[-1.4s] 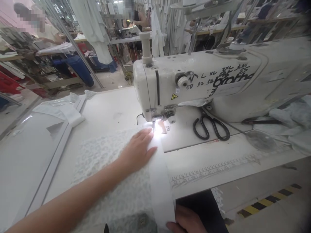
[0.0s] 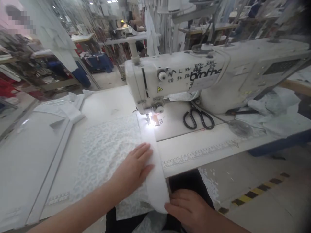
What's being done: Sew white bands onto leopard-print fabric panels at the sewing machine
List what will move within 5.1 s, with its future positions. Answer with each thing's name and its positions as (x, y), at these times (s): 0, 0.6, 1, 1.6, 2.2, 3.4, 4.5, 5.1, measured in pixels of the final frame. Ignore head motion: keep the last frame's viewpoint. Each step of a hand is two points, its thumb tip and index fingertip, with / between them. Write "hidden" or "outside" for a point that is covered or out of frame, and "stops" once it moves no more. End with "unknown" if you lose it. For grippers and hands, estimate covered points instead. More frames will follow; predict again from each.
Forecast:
leopard-print fabric panel: (109, 165) (108, 151) (112, 154) (115, 145) (115, 151) (110, 150) (111, 127) (109, 118)
white fabric band: (155, 165) (148, 153) (150, 153) (149, 148) (153, 159) (150, 154) (144, 125) (140, 118)
left hand: (151, 165)/(153, 151) (146, 146)/(147, 133) (143, 124)/(142, 118) (146, 197)/(160, 186) (155, 210)/(166, 205) (152, 183)/(156, 172) (145, 149)/(149, 140) (141, 138)/(149, 130)
right hand: (174, 213)/(164, 211) (158, 165)/(157, 175) (153, 139)/(151, 144) (162, 190)/(159, 190) (168, 204)/(166, 213) (169, 208)/(162, 216) (151, 137)/(152, 144) (152, 130)/(149, 133)

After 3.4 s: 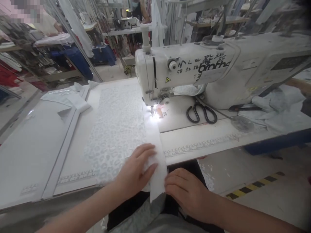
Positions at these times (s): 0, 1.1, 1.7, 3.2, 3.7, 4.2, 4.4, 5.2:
leopard-print fabric panel: (118, 136) (117, 116) (116, 108) hidden hidden (84, 123) (84, 131) (103, 111)
white fabric band: (154, 142) (148, 116) (145, 110) hidden hidden (12, 175) (54, 166) (94, 133)
left hand: (155, 168)/(159, 159) (149, 138)/(153, 130) (146, 128)/(153, 121) unknown
right hand: (171, 189)/(165, 196) (156, 128)/(156, 134) (156, 122)/(153, 124) (154, 114)/(156, 111) (149, 129)/(143, 124) (112, 193)/(109, 158) (144, 164)/(139, 143) (158, 133)/(153, 122)

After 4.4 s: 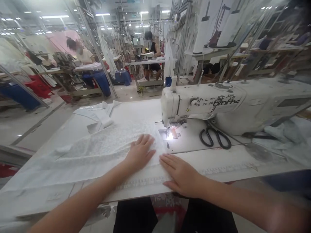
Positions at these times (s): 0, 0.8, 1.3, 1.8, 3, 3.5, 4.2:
leopard-print fabric panel: (114, 144) (130, 128) (130, 129) (131, 126) (116, 131) (124, 152) (137, 164)
white fabric band: (90, 173) (122, 146) (122, 144) (121, 143) (94, 154) (100, 175) (111, 188)
black scissors: (213, 135) (213, 135) (213, 135) (213, 135) hidden (193, 185) (218, 212)
left hand: (154, 150)/(153, 140) (165, 140)/(168, 137) (164, 139)/(168, 135) (165, 144)/(171, 140) (168, 124)/(166, 124) (166, 169)/(166, 175) (184, 195)/(176, 190)
right hand: (164, 182)/(159, 160) (176, 152)/(171, 141) stops

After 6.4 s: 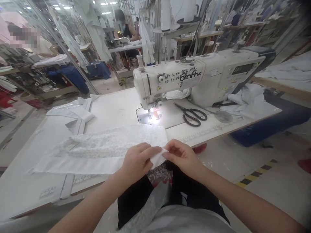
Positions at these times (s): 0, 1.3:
leopard-print fabric panel: (114, 144) outside
white fabric band: (87, 166) (151, 202)
left hand: (146, 157)/(161, 152) (155, 202)/(153, 197)
right hand: (164, 154)/(166, 153) (151, 185)/(152, 191)

